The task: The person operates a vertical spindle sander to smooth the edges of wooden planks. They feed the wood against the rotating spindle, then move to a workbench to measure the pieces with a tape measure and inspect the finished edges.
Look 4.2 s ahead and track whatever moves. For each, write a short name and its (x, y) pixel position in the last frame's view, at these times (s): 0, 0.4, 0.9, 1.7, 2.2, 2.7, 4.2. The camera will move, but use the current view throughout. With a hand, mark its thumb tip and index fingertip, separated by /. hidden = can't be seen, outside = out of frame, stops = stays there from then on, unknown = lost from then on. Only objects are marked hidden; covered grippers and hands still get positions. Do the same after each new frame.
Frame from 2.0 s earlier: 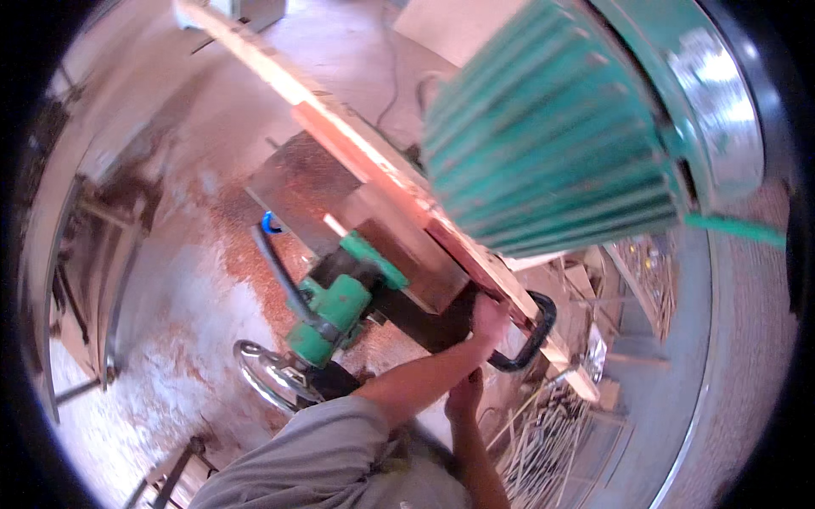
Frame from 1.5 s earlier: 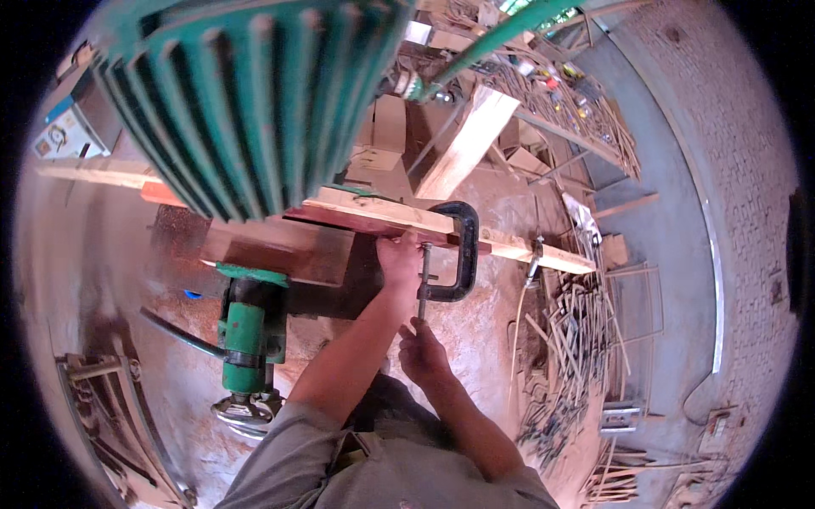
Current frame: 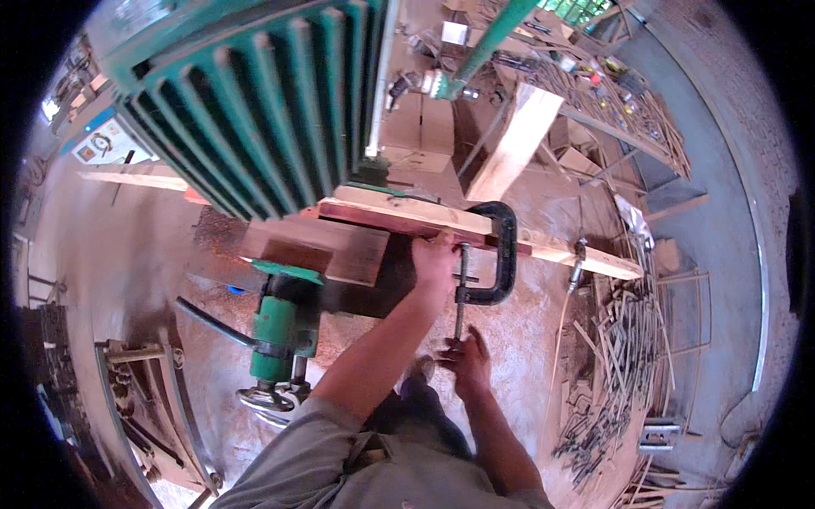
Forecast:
black C-clamp: (506, 253) (504, 253) (502, 256) (504, 254) (504, 254) (511, 248) (457, 254)
left hand: (449, 229)/(442, 226) (447, 230)/(442, 227) (443, 230)/(438, 230) (450, 231)/(441, 229) (447, 229)/(445, 230) (450, 228)/(446, 233) (413, 228)/(421, 232)
right hand: (466, 336)/(459, 330) (467, 330)/(453, 338) (438, 353)/(466, 330) (462, 326)/(436, 338) (469, 328)/(436, 334) (485, 320)/(457, 334) (410, 353)/(423, 354)

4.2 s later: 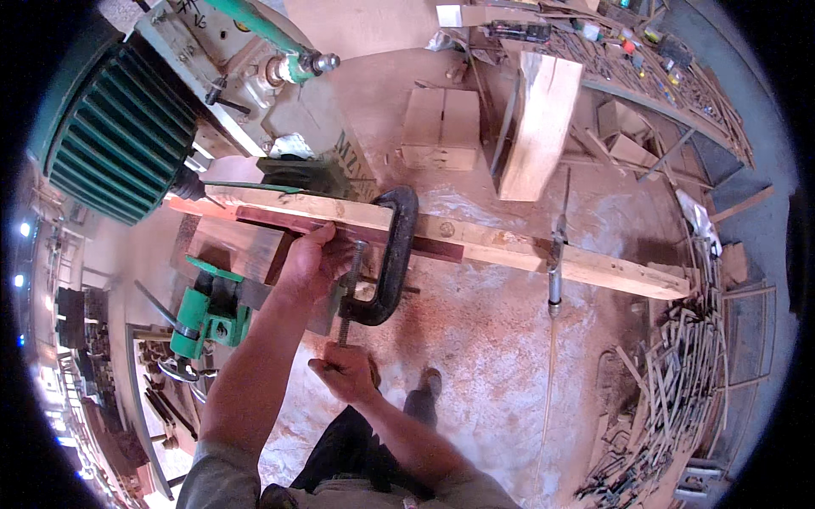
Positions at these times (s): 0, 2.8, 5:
black C-clamp: (395, 257) (363, 276) (363, 276)
left hand: (335, 226)/(347, 231) (221, 365)/(227, 357) (210, 371)/(215, 362)

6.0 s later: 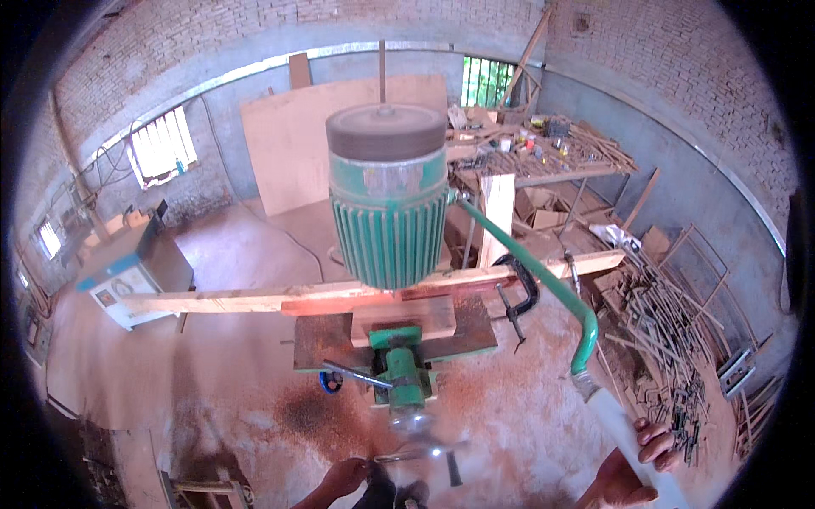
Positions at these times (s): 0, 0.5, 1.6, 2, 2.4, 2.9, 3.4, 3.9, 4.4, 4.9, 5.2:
orange wooden strip with mortises: (341, 304) (341, 304) (341, 304) (341, 304) (342, 306) (348, 309) (291, 312) (206, 309) (193, 314) (196, 306) (259, 325)
long green feed lever with white grip: (576, 309) (564, 330) (527, 107) (496, 36) stops
dark metal vise lever: (357, 375) (357, 375) (357, 375) (357, 375) (350, 378) (455, 388) (443, 373) stops
left hand: (370, 471)/(364, 466) (375, 464)/(371, 458) (314, 400)/(322, 402) (309, 320)/(319, 324) (328, 310)/(338, 313) (334, 315)/(344, 318) (270, 313)/(279, 314) (181, 297)/(196, 289) (185, 292)/(189, 285) (191, 283)/(196, 276) (251, 326)/(260, 324)
right hand: (625, 504)/(637, 476) (615, 482)/(614, 472) unknown

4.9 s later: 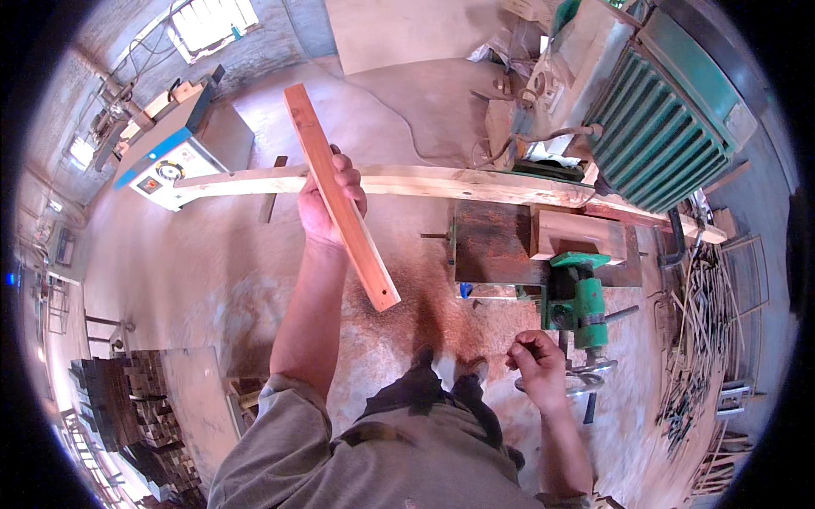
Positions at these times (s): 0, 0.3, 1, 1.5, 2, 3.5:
orange wooden strip with mortises: (340, 201) (440, 228) (490, 260) (502, 264) (467, 222) (516, 206)
left hand: (318, 161)/(334, 150) (418, 226)/(425, 221) (374, 262)/(391, 261) (397, 261)/(414, 264) (369, 226)/(378, 225) (446, 197)/(449, 198)
right hand: (515, 346)/(517, 341) (471, 295)/(473, 280) (552, 248)/(533, 247) (565, 260)/(547, 257) (499, 218)/(489, 220) (666, 313)/(645, 305)

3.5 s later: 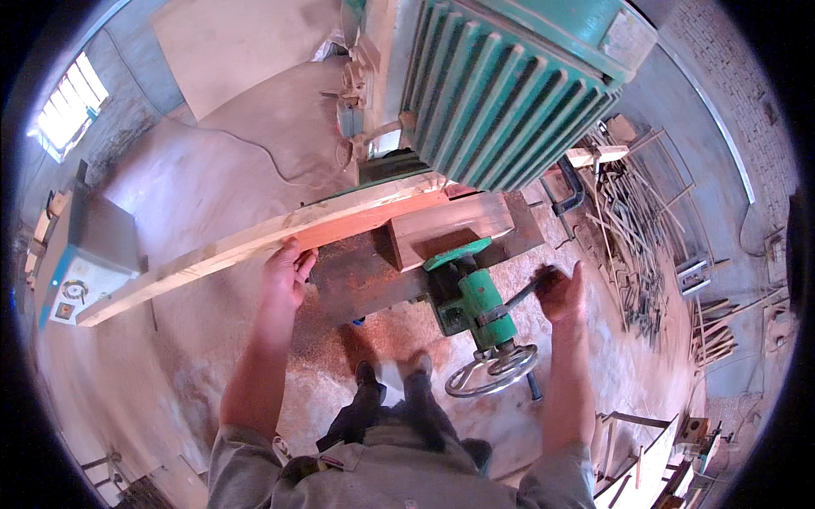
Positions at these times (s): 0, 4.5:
orange wooden strip with mortises: (367, 220) (346, 215)
dark metal vise lever: (526, 293) (403, 315)
left hand: (293, 241)/(298, 239) (352, 426)/(355, 426)

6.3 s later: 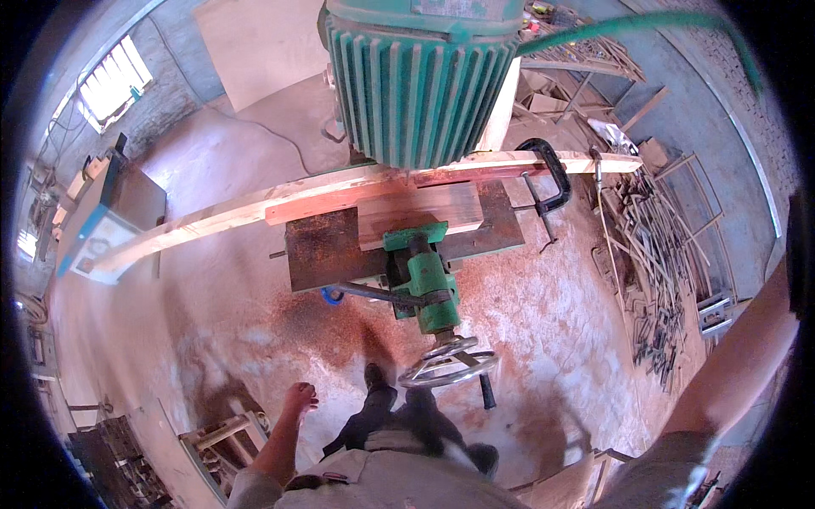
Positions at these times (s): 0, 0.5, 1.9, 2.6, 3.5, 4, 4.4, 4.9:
orange wooden strip with mortises: (339, 197) (339, 197) (256, 232) (516, 496) outside outside outside outside
long green feed lever with white grip: (603, 91) outside hidden hidden hidden hidden hidden hidden
left hand: (316, 384)/(319, 389) (288, 358)/(292, 355) (188, 247)/(196, 233) outside outside outside outside outside

